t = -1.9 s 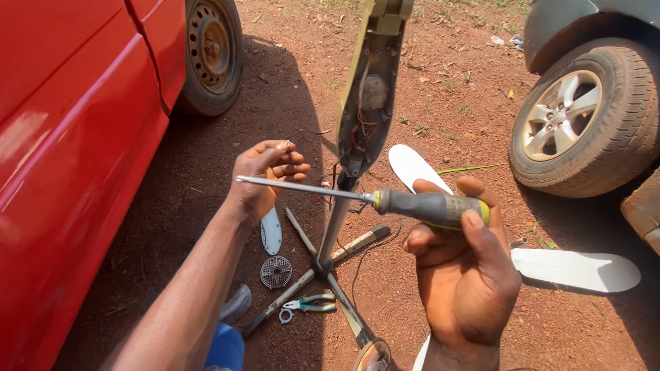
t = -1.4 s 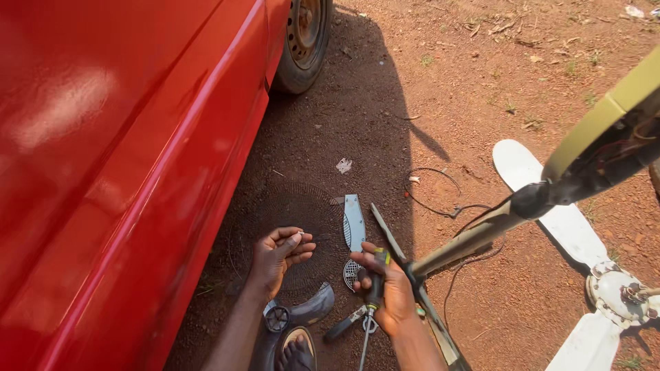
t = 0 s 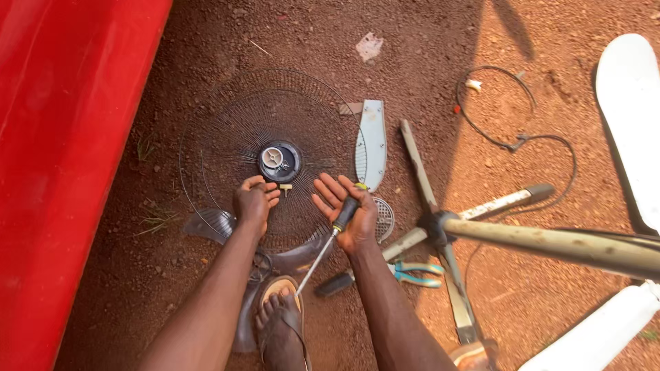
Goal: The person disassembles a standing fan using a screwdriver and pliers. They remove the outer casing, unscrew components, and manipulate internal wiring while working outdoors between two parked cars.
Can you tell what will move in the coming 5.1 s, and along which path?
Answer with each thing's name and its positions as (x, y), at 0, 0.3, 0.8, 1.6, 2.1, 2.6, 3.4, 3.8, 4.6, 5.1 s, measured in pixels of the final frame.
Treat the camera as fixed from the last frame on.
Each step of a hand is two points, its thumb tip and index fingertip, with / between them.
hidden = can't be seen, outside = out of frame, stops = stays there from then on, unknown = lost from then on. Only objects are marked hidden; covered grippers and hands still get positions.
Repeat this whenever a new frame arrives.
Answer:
black and yellow screwdriver: (341, 222) (378, 271) outside hidden hidden hidden hidden hidden hidden hidden
left hand: (262, 180)/(262, 174) (272, 213)/(296, 208) outside unknown
right hand: (356, 186)/(340, 174) (417, 239)/(394, 243) outside unknown

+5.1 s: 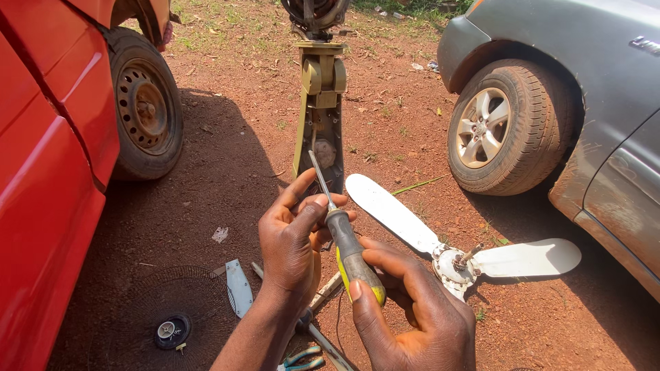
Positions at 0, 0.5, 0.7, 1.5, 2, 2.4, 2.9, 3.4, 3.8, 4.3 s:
black and yellow screwdriver: (341, 228) (340, 228) (347, 215) (329, 216) (340, 226) (346, 227) (353, 230) (343, 229) (340, 227) (337, 228)
left hand: (321, 198)/(310, 176) (320, 198)/(311, 174) (325, 197)/(318, 174) (307, 187)/(323, 173) (310, 170)/(293, 131) (312, 165)/(301, 128) (313, 195)/(326, 200) (324, 192)/(333, 202) (320, 202)/(339, 193) (322, 186)/(338, 177)
right hand: (361, 288)/(369, 256) (357, 281)/(366, 250) (365, 269)/(390, 243) (324, 282)/(350, 239) (333, 297)/(373, 244) (341, 275)/(348, 248) (355, 268)/(392, 241) (324, 287)/(381, 236) (362, 318)/(345, 270) (343, 323)/(358, 251)

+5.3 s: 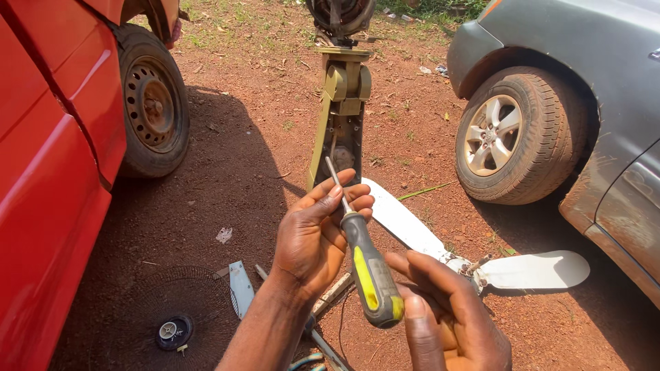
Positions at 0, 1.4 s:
left hand: (335, 188)/(352, 173) (343, 190)/(349, 186)
right hand: (418, 290)/(423, 254) (389, 309)/(364, 277)

